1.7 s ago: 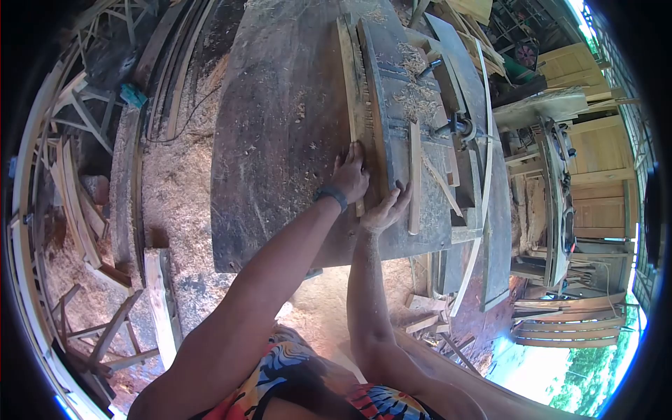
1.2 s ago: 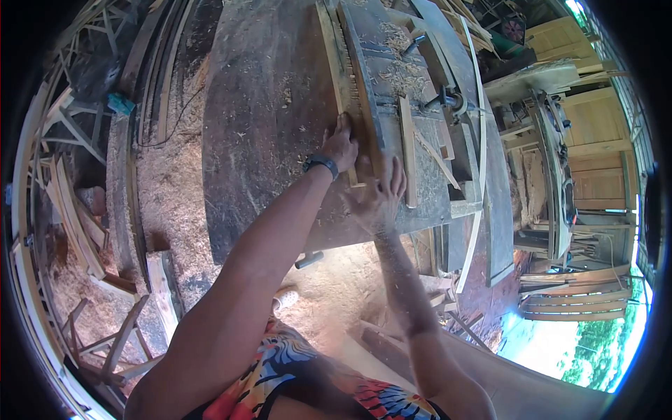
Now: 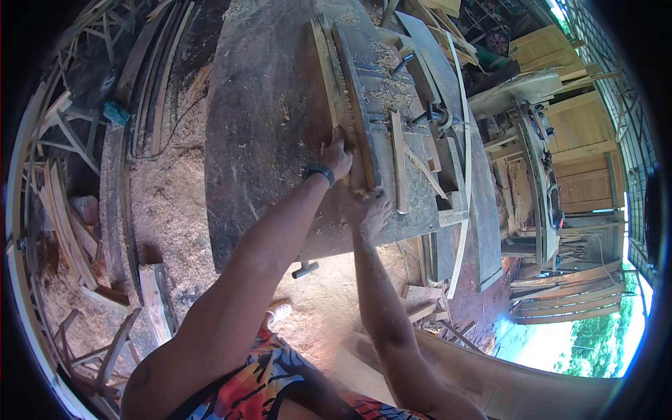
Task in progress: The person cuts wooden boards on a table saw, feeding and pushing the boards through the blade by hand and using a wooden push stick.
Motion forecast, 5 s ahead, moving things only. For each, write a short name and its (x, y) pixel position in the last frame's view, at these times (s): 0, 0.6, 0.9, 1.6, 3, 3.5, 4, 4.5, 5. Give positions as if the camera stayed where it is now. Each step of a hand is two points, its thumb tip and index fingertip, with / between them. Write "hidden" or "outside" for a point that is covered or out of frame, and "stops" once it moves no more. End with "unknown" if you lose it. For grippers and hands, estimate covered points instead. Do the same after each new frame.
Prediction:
long narrow wooden plank: (338, 97) (337, 97) (352, 86) (589, 316) (374, 264) (370, 252) (366, 231) (362, 208) (357, 187)
left hand: (346, 159)/(345, 139) (357, 166)/(346, 142) (358, 156)/(337, 127) (480, 352)/(500, 303) (370, 267)/(355, 238) (365, 254)/(351, 227) (365, 238)/(350, 209) (361, 215)/(346, 187) (359, 191)/(342, 166)
right hand: (345, 189)/(383, 193) (350, 200)/(370, 209) (382, 179)/(397, 192) (453, 399)/(490, 352) (375, 371)/(390, 355) (372, 362)/(386, 343) (369, 347)/(384, 328) (366, 326)/(381, 306) (363, 306)/(377, 285)

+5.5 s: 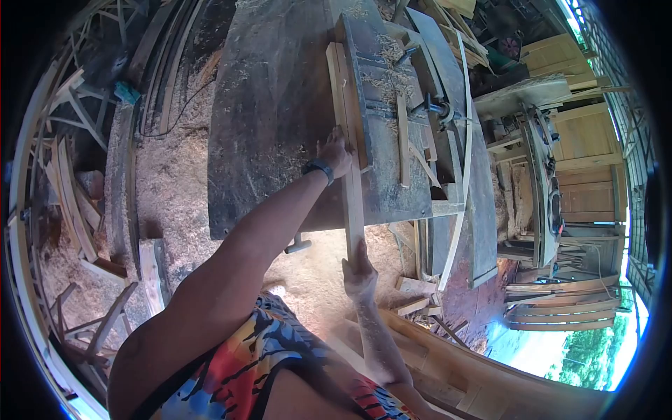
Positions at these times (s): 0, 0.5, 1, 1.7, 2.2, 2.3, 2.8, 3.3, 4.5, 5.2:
long narrow wooden plank: (350, 147) (348, 137) (350, 173) (300, 302) (113, 282) (101, 298) (100, 353) (121, 385) (69, 297) (280, 299)
thin wooden offcut strip: hidden hidden hidden (351, 290) (286, 267) (248, 256) (142, 266) (96, 296) hidden hidden
left hand: (351, 150)/(338, 128) (352, 174)/(338, 147) (345, 252)/(334, 226) (311, 315)/(317, 306) (140, 283)/(141, 271) (124, 289)/(125, 279) (115, 336)/(115, 332) (125, 363)/(126, 359) (96, 325)/(96, 322) (263, 397)/(276, 376)
right hand: (348, 262)/(360, 243) (347, 246)/(363, 225) (348, 285)/(365, 264) (354, 379)/(353, 379) (333, 362)/(335, 370) (307, 348)/(314, 358) (183, 270)/(177, 260) (124, 297)/(143, 293) (186, 299)/(196, 287) (273, 370)/(290, 369)

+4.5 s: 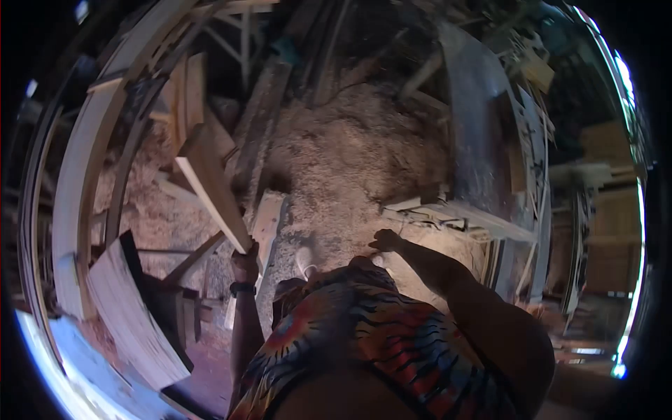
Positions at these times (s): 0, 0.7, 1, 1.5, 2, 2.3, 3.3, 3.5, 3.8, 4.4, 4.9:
long narrow wooden plank: (217, 194) (508, 237) (456, 303) (438, 401) (487, 329) hidden hidden hidden hidden hidden hidden
wooden push stick: (525, 183) (525, 183) (525, 183) (525, 183) (525, 183) (525, 183) (515, 220) (511, 231) (504, 249) (196, 257) (186, 288)
wide wooden board with one dark face: (134, 313) (134, 313) (134, 313) (134, 313) (134, 313) (134, 313) (134, 313) (134, 313) (137, 313) (150, 321) (201, 340)
left hand: (256, 243)/(251, 240) (497, 302)/(492, 294) (447, 279)/(445, 268) (442, 250)/(434, 247) (452, 254)/(444, 252) (385, 255)/(381, 258) (344, 333)/(331, 335) (269, 360)/(264, 356) (168, 378)/(177, 360) (185, 366)/(182, 355) (249, 392)/(247, 380)
right hand: (368, 248)/(376, 241) (459, 309)/(464, 311) (418, 340)/(414, 345) (424, 395)/(414, 398) (483, 331)/(481, 333) (525, 237)/(526, 233) (508, 211)/(513, 208) (492, 240)/(495, 237) (481, 251)/(477, 245) (243, 285)/(244, 281) (208, 319)/(211, 313)

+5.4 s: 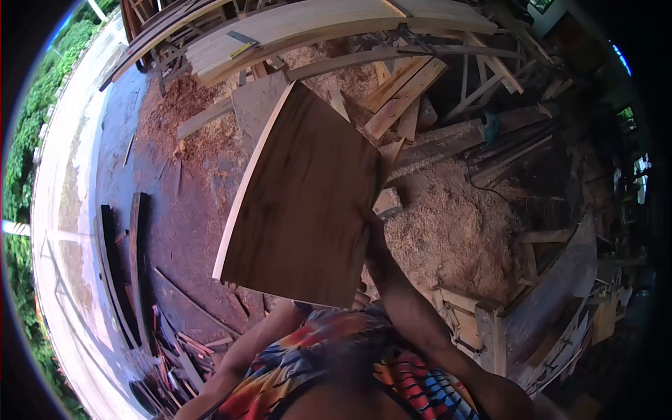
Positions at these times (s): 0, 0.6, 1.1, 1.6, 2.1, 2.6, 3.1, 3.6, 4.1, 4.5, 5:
wooden push stick: (388, 160) (596, 312) (541, 388) (508, 400) (512, 400) (514, 401) (520, 397) (528, 390) (532, 387) (536, 384) (536, 382)
wide wooden board with one dark face: (304, 197) (509, 221) (521, 354) (515, 359) (524, 351) (528, 349) (532, 346) (537, 340) (543, 332) (548, 326) (549, 323)
left hand: (310, 252)/(334, 248) (466, 262)/(475, 259) (500, 348)/(498, 340) (503, 358)/(499, 342) (517, 347)/(519, 324) (523, 347)/(529, 326) (527, 342)/(534, 322) (534, 336)/(540, 316) (541, 328)/(545, 308) (546, 322)/(551, 303) (548, 319)/(551, 299)
right hand: (358, 208)/(347, 205) (562, 311)/(558, 292) (512, 396)/(517, 385) (495, 394)/(494, 388) (505, 388)/(503, 384) (506, 386)/(506, 381) (512, 382)/(513, 378) (520, 376)/(519, 372) (528, 374)/(523, 369) (535, 371)/(528, 366) (536, 368)/(530, 362)

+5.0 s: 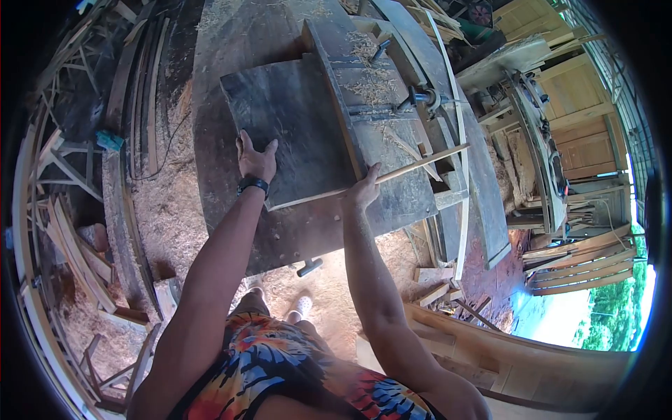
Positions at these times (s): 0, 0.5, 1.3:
wooden push stick: (412, 167) (396, 204) (378, 185)
right hand: (379, 164)/(366, 164) (372, 184)/(356, 185) (346, 187)/(340, 190)

